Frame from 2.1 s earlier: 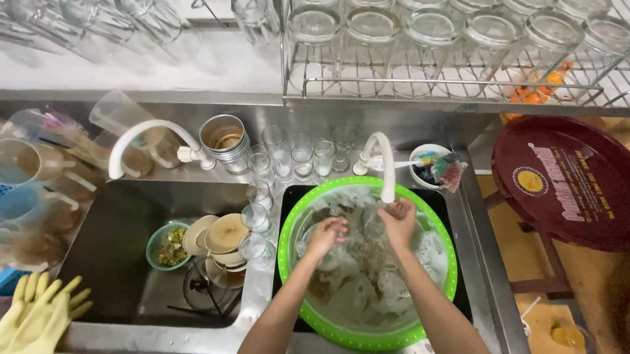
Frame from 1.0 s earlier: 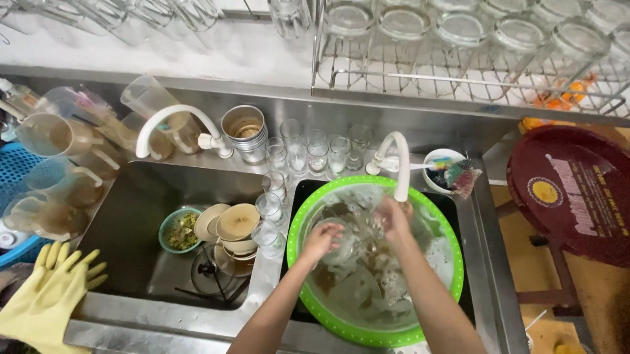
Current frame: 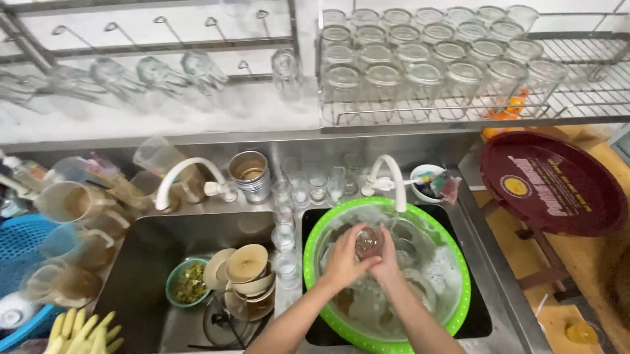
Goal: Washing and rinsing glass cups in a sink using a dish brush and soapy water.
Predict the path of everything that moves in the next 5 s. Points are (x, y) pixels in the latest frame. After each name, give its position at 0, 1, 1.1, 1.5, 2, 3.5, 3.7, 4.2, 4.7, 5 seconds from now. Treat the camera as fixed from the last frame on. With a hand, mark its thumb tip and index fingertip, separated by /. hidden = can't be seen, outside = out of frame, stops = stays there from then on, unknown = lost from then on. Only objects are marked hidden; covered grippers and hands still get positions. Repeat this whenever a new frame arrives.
small clear drinking glass: (368, 242) outside outside outside (9, 101) (211, 18) (217, 28) (218, 30) (219, 42) (219, 42)
left hand: (380, 259)/(367, 223) outside outside (16, 7)/outside (22, 113)/outside (222, 34)/outside (227, 42)/(200, 5) (231, 44)/(202, 10) (201, 106)/(183, 77) (249, 233)/(243, 219)
right hand: (381, 223)/(366, 228) (302, 174)/(299, 165) (304, 176)/(301, 167) (282, 167)/(281, 163) (280, 194)/(279, 190) (313, 191)/(311, 188) (316, 193)/(314, 189) (319, 197)/(319, 195) (376, 236)/(373, 236) (388, 248)/(383, 249)

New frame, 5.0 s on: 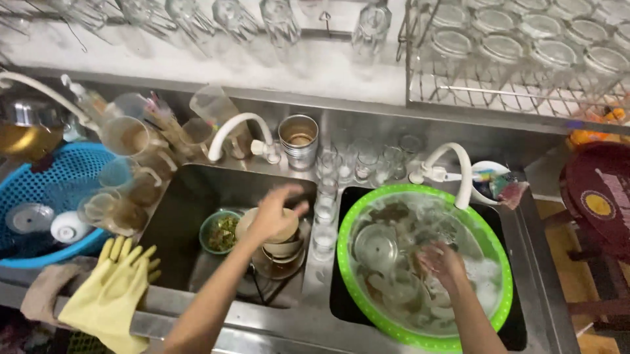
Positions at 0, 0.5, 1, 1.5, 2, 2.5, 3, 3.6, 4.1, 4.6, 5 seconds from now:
small clear drinking glass: (324, 239) (354, 244) (461, 236) (461, 221) (462, 209) (468, 207) (476, 208) (473, 213) (472, 213) (471, 219) (481, 219)
left hand: (307, 200)/(300, 184) (346, 246)/(331, 250) (435, 224)/(420, 210) (460, 199)/(448, 185) (453, 180)/(448, 178) (454, 181)/(451, 174) (475, 207)/(469, 185) (474, 229)/(473, 210) (459, 212)/(456, 209) (446, 195)/(442, 206) (462, 190)/(454, 200)
right hand: (438, 241)/(430, 241) (446, 236)/(441, 238) (441, 206)/(427, 214) (462, 205)/(441, 209) (452, 205)/(441, 201) (442, 197)/(436, 205) (461, 190)/(439, 200) (455, 193)/(437, 201) (459, 196)/(439, 200) (461, 199)/(461, 198) (466, 196)/(469, 191)

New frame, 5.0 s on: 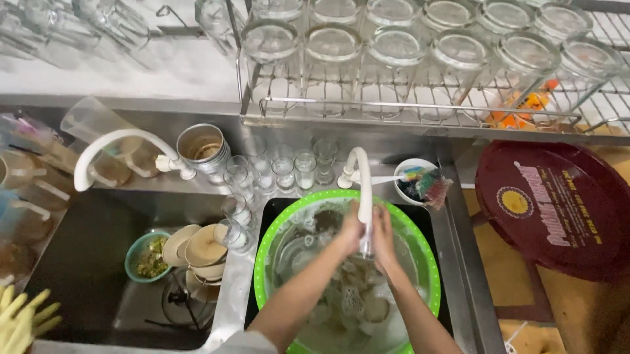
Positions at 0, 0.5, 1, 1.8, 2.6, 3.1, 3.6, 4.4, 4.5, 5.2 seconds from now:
small clear drinking glass: (366, 242) hidden hidden (365, 243) (355, 249) (359, 246) (361, 244) (364, 241) (365, 238) (371, 231)
left hand: (370, 200)/(370, 208) (372, 213)/(371, 218) (373, 218)/(364, 205) (360, 213)/(354, 197) (363, 207)/(357, 193) (361, 210)/(354, 207) (377, 232)/(363, 203) (361, 223)/(363, 209) (357, 230)/(358, 207) (321, 233)/(326, 224)
right hand: (372, 208)/(380, 200) (382, 204)/(385, 210) (381, 201)/(383, 204) (372, 205)/(362, 216) (368, 222)/(369, 219) (372, 222)/(361, 231) (379, 208)/(361, 229) (365, 219)/(356, 225) (365, 216)/(362, 222) (355, 245)/(380, 219)

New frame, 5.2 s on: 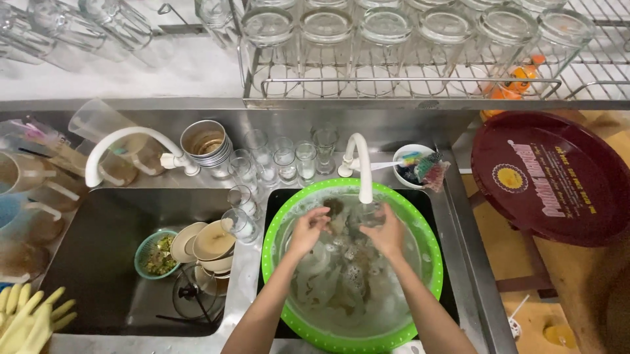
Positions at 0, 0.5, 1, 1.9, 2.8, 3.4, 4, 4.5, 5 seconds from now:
small clear drinking glass: (372, 215) (383, 195) (343, 218) (355, 217) (362, 216) (359, 222) (357, 219) (370, 207) (366, 213)
left hand: (324, 219)/(329, 211) (312, 227)/(317, 220) (316, 223)/(318, 216) (347, 213)/(347, 203) (319, 223)/(327, 221) (316, 224)/(324, 222) (309, 223)/(316, 219) (304, 226)/(312, 222) (305, 226)/(312, 224)
right hand: (358, 228)/(381, 204) (369, 204)/(387, 181) (334, 214)/(347, 199) (371, 190)/(355, 201) (352, 217)/(375, 202) (349, 221)/(370, 205) (362, 201)/(376, 208) (388, 193)/(372, 208) (350, 214)/(372, 199)

